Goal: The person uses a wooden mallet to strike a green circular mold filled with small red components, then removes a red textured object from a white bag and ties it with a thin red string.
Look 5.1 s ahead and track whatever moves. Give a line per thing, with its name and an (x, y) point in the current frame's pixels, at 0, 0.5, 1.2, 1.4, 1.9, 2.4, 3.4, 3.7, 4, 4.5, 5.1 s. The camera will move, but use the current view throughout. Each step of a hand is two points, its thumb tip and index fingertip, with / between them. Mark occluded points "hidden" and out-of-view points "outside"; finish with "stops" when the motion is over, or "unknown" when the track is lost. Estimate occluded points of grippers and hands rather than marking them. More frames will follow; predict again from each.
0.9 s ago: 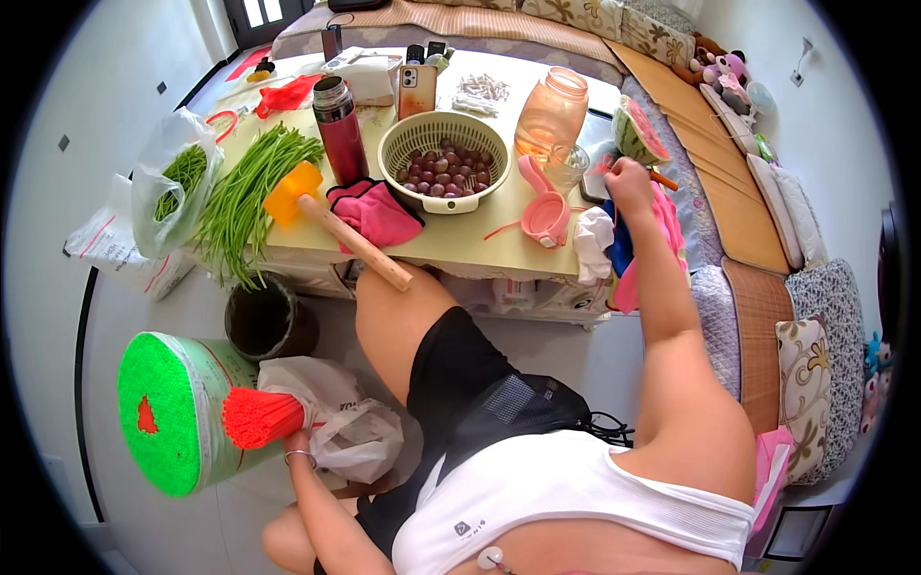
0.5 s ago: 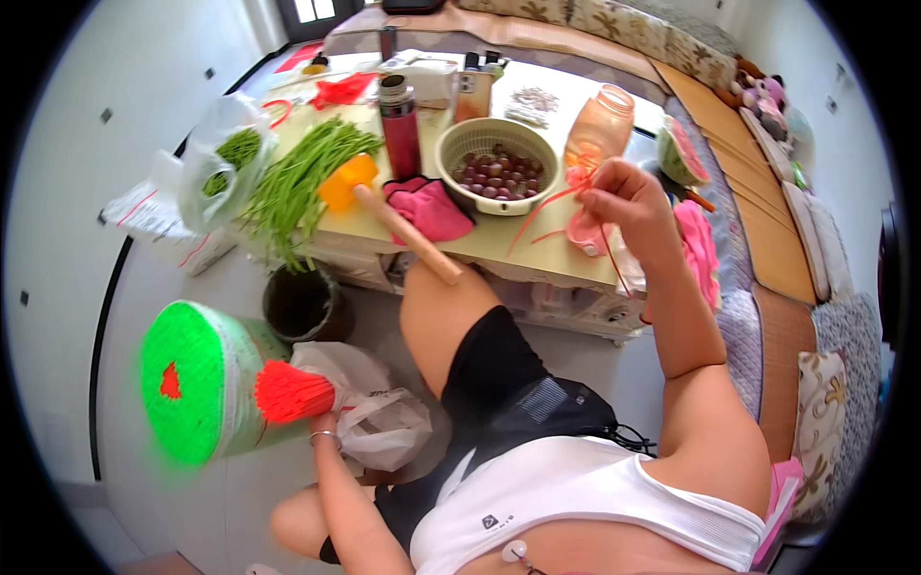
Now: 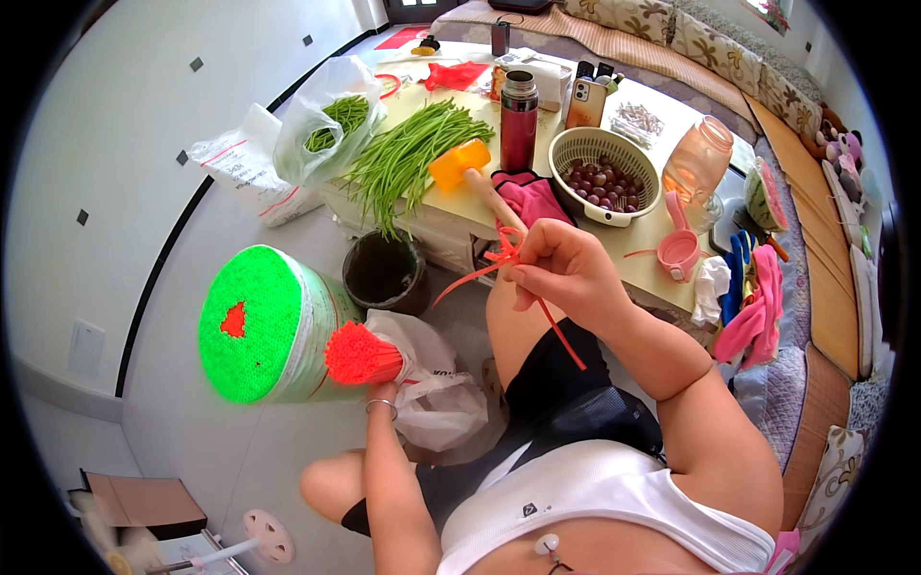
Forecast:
thin red string: (507, 254) (442, 323) (417, 353) (402, 359) (404, 377) (415, 387) (729, 210) hidden hidden hidden hidden
bundle of red plastic strips: (363, 356) (366, 349) (366, 348) (361, 351) (359, 352) (370, 372) (375, 376) (375, 365) (375, 369) (399, 396) (397, 385)
white plastic bag: (432, 388) (432, 388) (432, 388) (432, 388) (432, 388) (432, 388) (432, 388) (432, 388) (432, 388) (406, 360) (412, 352)
left hand: (395, 380)/(390, 372) (400, 383)/(394, 379) (394, 385)/(371, 375) (382, 392)/(360, 387) (401, 383)/(396, 377) (367, 377)/(362, 375) (349, 384)/(348, 380) (356, 372)/(355, 370) (357, 373)/(355, 370) (301, 438)/(292, 434) (350, 422)/(370, 408)
right hand: (512, 274)/(525, 268) (449, 324)/(453, 326) (425, 349)/(427, 351) (408, 353)/(410, 355) (414, 375)/(417, 374) (423, 386)/(425, 385) (734, 207)/(741, 206) (650, 250)/(645, 228) (496, 428)/(484, 428) (429, 422)/(413, 414) (417, 404)/(401, 393)

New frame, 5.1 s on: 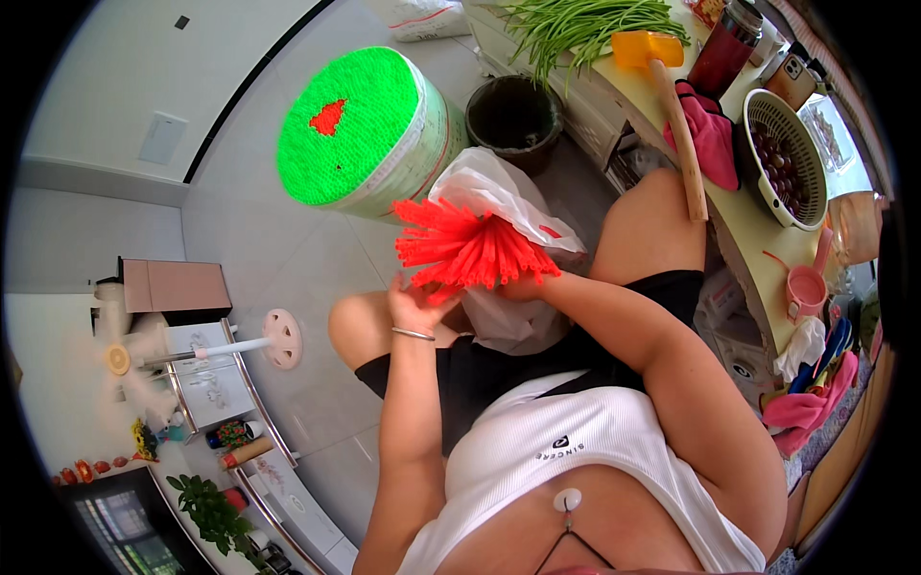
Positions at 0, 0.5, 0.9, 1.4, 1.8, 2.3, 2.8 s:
bundle of red plastic strips: (475, 244) (473, 212) (457, 197) (452, 184) (431, 200) (401, 254) (342, 275)
white plastic bag: (515, 223) (521, 218) (518, 238) (511, 236) (493, 239) (476, 242) (422, 294)
left hand: (409, 265)/(435, 257) (494, 231)/(476, 237) (469, 208)/(471, 229) (537, 268)/(508, 220) (487, 258)/(479, 237) (461, 280)/(461, 273) (376, 304)/(369, 298)
right hand: (486, 273)/(475, 255) (493, 271)/(490, 263) (566, 238)/(567, 225) (505, 196)/(503, 212) (487, 250)/(491, 245) (499, 322)/(467, 304) (477, 216)/(468, 217)

